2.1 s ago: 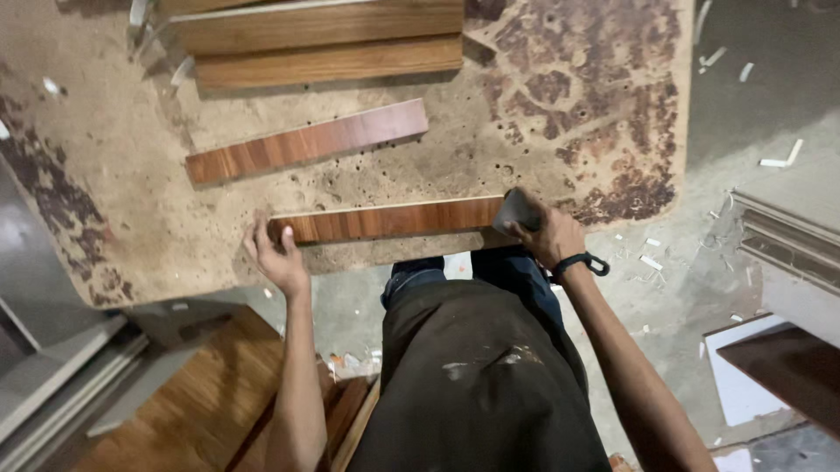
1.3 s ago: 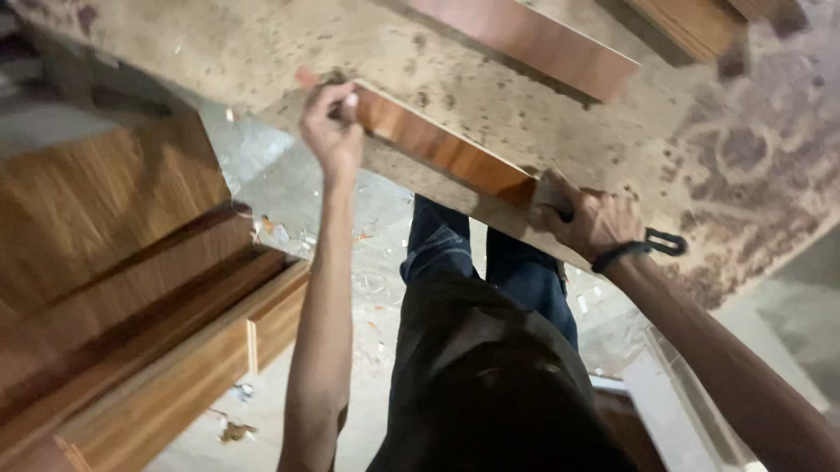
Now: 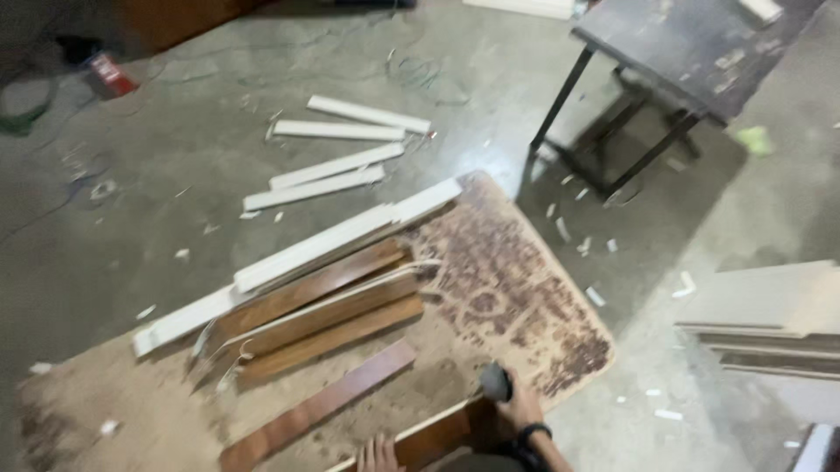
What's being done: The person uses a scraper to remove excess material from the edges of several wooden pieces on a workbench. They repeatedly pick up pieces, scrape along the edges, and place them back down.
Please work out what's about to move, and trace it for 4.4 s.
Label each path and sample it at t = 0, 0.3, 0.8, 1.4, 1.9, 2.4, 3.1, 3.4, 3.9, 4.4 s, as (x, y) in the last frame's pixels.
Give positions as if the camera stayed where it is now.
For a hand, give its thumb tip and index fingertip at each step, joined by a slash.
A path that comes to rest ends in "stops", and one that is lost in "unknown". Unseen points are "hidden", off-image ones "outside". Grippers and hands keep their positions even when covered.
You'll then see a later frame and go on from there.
black-handled metal scraper: (500, 391) (501, 382) (511, 406) (523, 410) (577, 435) (599, 435) (564, 405) (547, 405) (690, 416) (630, 462)
reddish-brown cross-grained wood strip: (423, 441) (392, 434) (328, 419) (344, 405) stops
golden-brown wood strip with white edging: (328, 316) (328, 316) (328, 316) (328, 316) (351, 318) (459, 426) (441, 435) (442, 427) (458, 432) (449, 434)
left hand: outside/(395, 440) (387, 454)/(378, 416) (305, 448)/(305, 410) (201, 414)/(175, 413) (344, 339)/(343, 311) (447, 463)/(449, 412) (458, 428)/(416, 397) (455, 419)/(416, 388) (543, 406)/(529, 381) (540, 435)/(542, 408)
right hand: (493, 397)/(503, 367) (484, 389)/(499, 363) (491, 407)/(507, 385) (508, 417)/(521, 390) (560, 444)/(586, 416) (592, 405)/(588, 424) (537, 383)/(551, 404) (523, 377)/(536, 400) (672, 373)/(670, 398) (620, 438)/(613, 445)

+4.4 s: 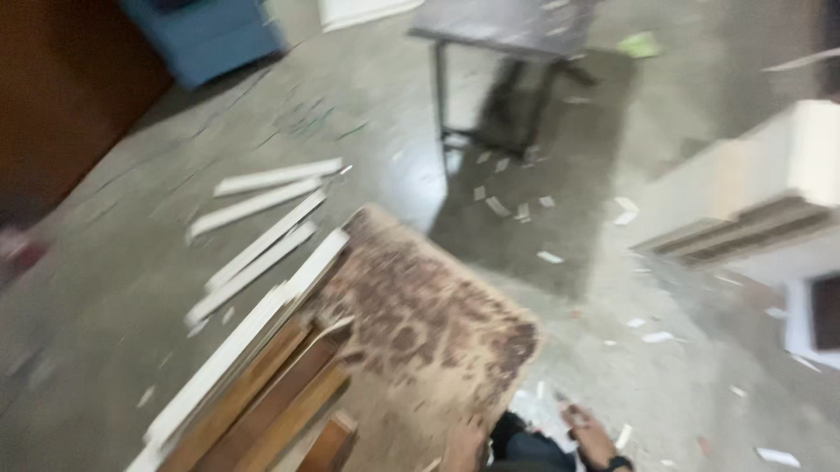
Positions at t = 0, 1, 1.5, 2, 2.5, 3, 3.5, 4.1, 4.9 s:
black-handled metal scraper: (575, 420) (470, 424) (464, 439) (444, 427) (456, 452) (459, 449) outside outside (431, 445)
left hand: (489, 436)/(483, 408) outside outside outside outside outside outside outside outside
right hand: (557, 404)/(559, 407) (456, 437)/(451, 400) (451, 456)/(441, 422) (445, 458)/(431, 448) (449, 465)/(439, 440) (451, 458)/(442, 431) outside outside (411, 456)/(444, 443)

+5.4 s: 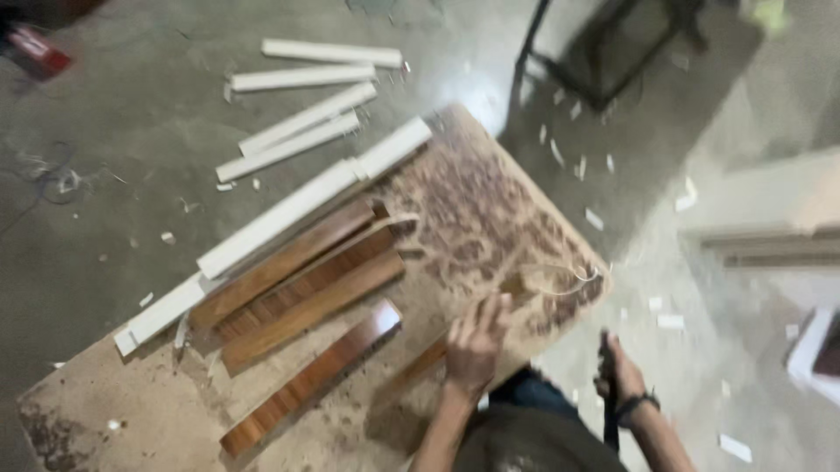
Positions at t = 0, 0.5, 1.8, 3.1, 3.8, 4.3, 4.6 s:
black-handled metal scraper: (609, 383) (593, 338) (676, 398) (549, 338) (439, 349) (333, 407) (528, 335)
golden-brown wood strip with white edging: (450, 344) (463, 349) (463, 378) (431, 379) (374, 392) (402, 398) (394, 385)
left hand: (502, 326)/(502, 302) (524, 349)/(514, 304) (513, 381)/(502, 347) (341, 391)/(329, 387) (304, 410)/(297, 399) (296, 445)/(293, 425) (324, 404)/(302, 396)
right hand: (613, 333)/(599, 355) (586, 318)/(584, 346) (685, 356)/(693, 365) (528, 343)/(525, 317) (418, 371)/(405, 353) (316, 426)/(313, 409) (515, 317)/(513, 321)

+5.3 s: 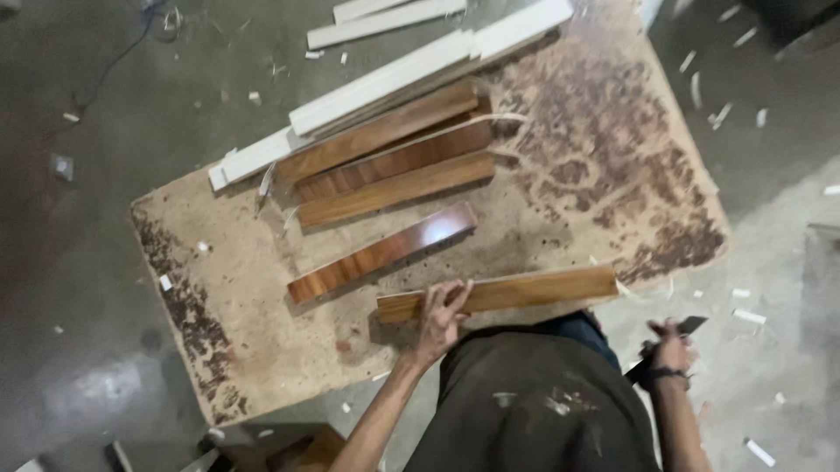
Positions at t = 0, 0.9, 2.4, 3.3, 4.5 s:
black-handled metal scraper: (664, 346) (637, 308) hidden (621, 342) (697, 344)
golden-brown wood strip with white edging: (497, 292) (411, 290) (312, 287) stops
golden-brown wood strip with white edging: (396, 190) (396, 190) (342, 205) (480, 286) (484, 299)
left hand: (451, 312)/(464, 280) (372, 309)/(372, 279) (342, 219)/(334, 181) (472, 307)/(469, 271) (471, 317)/(442, 274)
right hand: (667, 314)/(648, 319) (623, 291)/(628, 282) (588, 352)/(580, 389) (622, 297)/(601, 314) (675, 339)/(691, 324)

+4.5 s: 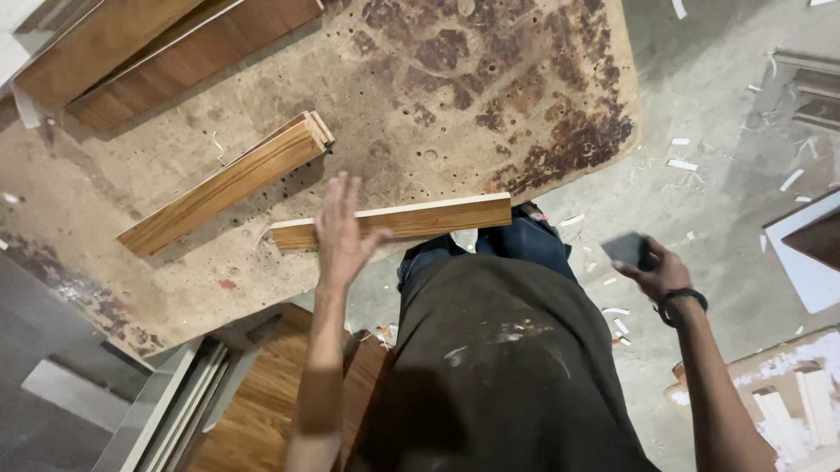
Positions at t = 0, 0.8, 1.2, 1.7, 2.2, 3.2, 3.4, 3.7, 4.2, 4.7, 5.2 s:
black-handled metal scraper: (637, 257) (497, 221) (440, 222) (262, 229) (580, 242) (592, 162) (606, 138) (593, 110) (706, 283) (613, 176) (635, 197)
golden-brown wood strip with white edging: (391, 222) (350, 226) (301, 238) (280, 271) (259, 282) (442, 139) (437, 124) (427, 125) (432, 168) (463, 189) (394, 193)
left hand: (385, 232)/(347, 182) (252, 235)/(241, 232) (254, 254)/(236, 239) (244, 263)/(227, 261) (233, 234)/(229, 253) (497, 161)/(490, 81) (486, 152)/(494, 76) (485, 154)/(485, 81) (467, 194)/(475, 134) (479, 215)/(499, 157) (438, 198)/(429, 150)
right hand: (614, 253)/(638, 232) (473, 226)/(477, 185) (414, 237)/(407, 203) (251, 244)/(235, 225) (565, 216)/(577, 237) (583, 107)/(572, 152) (576, 87)/(578, 129) (552, 79)/(569, 110) (714, 212)/(709, 231) (588, 175)/(592, 181) (614, 185)/(652, 148)

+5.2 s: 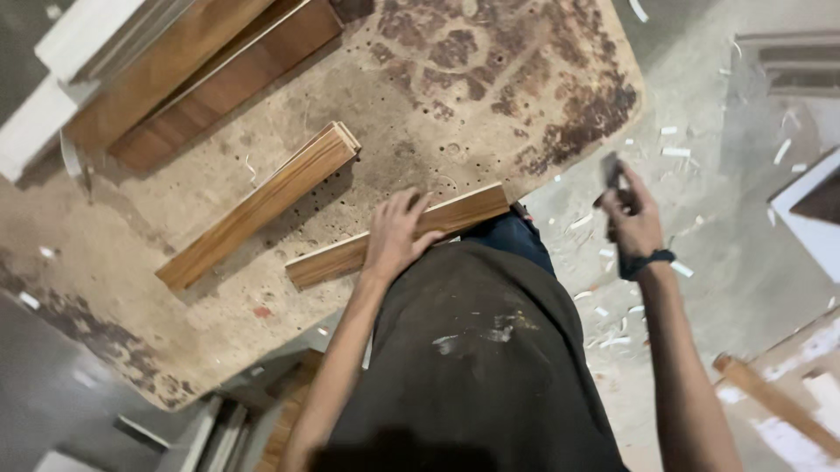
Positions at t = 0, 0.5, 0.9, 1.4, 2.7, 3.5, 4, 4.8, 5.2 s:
black-handled metal scraper: (619, 207) (495, 198) (490, 195) (462, 175) (335, 235) (544, 149) (469, 157) (449, 156) (477, 165)
golden-brown wood strip with white edging: (398, 237) (381, 253) (382, 251) (373, 253) (400, 231) (400, 181) (244, 190) (252, 187) (252, 187)
left hand: (438, 235)/(424, 194) (288, 274)/(259, 268) (282, 272)/(259, 265) (264, 278)/(245, 273) (286, 253)/(256, 262) (313, 247)/(309, 210) (150, 255)/(128, 220) (215, 360)/(200, 340) (157, 177)/(117, 158)
right hand: (598, 199)/(624, 161) (475, 207)/(475, 166) (472, 203)/(474, 168) (439, 203)/(420, 181) (329, 251)/(296, 206) (513, 151)/(559, 124) (446, 163)/(476, 131) (437, 174)/(458, 137) (460, 153)/(480, 172)

